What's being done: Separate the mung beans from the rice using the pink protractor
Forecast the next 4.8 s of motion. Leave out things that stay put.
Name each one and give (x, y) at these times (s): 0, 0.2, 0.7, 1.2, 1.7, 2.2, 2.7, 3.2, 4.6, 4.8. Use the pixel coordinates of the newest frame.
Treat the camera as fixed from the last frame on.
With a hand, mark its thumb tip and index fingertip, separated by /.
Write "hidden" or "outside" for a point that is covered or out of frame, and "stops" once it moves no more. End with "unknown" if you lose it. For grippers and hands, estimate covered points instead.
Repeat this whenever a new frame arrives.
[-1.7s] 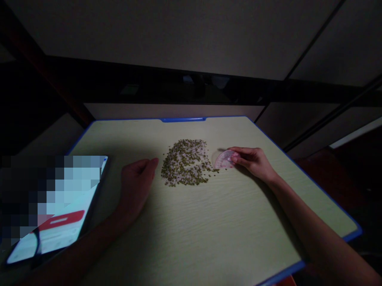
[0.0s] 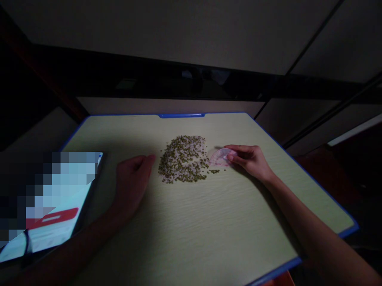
pink translucent protractor: (220, 157) (220, 158) (218, 157) (217, 160) (216, 159) (214, 159) (212, 161) (212, 162) (213, 164) (213, 161)
small cluster of green mung beans: (214, 172) (214, 172) (214, 172) (214, 172) (214, 172) (214, 172) (212, 173) (212, 173) (212, 178) (211, 179)
right hand: (227, 157)/(223, 149) (226, 157)/(222, 149) (225, 156)/(221, 149) (224, 158)/(219, 150) (223, 158)/(219, 150) (220, 158)/(216, 150) (219, 161)/(214, 152) (218, 161)/(213, 152) (220, 164)/(215, 154) (220, 161)/(217, 152)

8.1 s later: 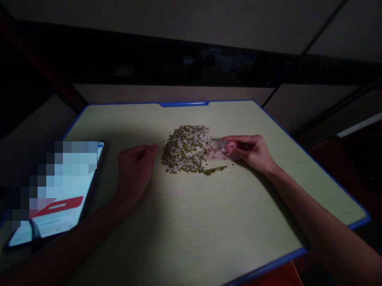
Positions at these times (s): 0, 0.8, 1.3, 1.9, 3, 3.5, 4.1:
pink translucent protractor: (218, 151) (217, 149) (217, 154) (217, 150) (216, 157) (215, 158) (214, 160)
right hand: (225, 150)/(221, 140) (224, 150)/(220, 140) (225, 153)/(221, 143) (225, 149)/(221, 140) (224, 157)/(221, 144) (223, 159)/(219, 147) (221, 159)/(216, 149)

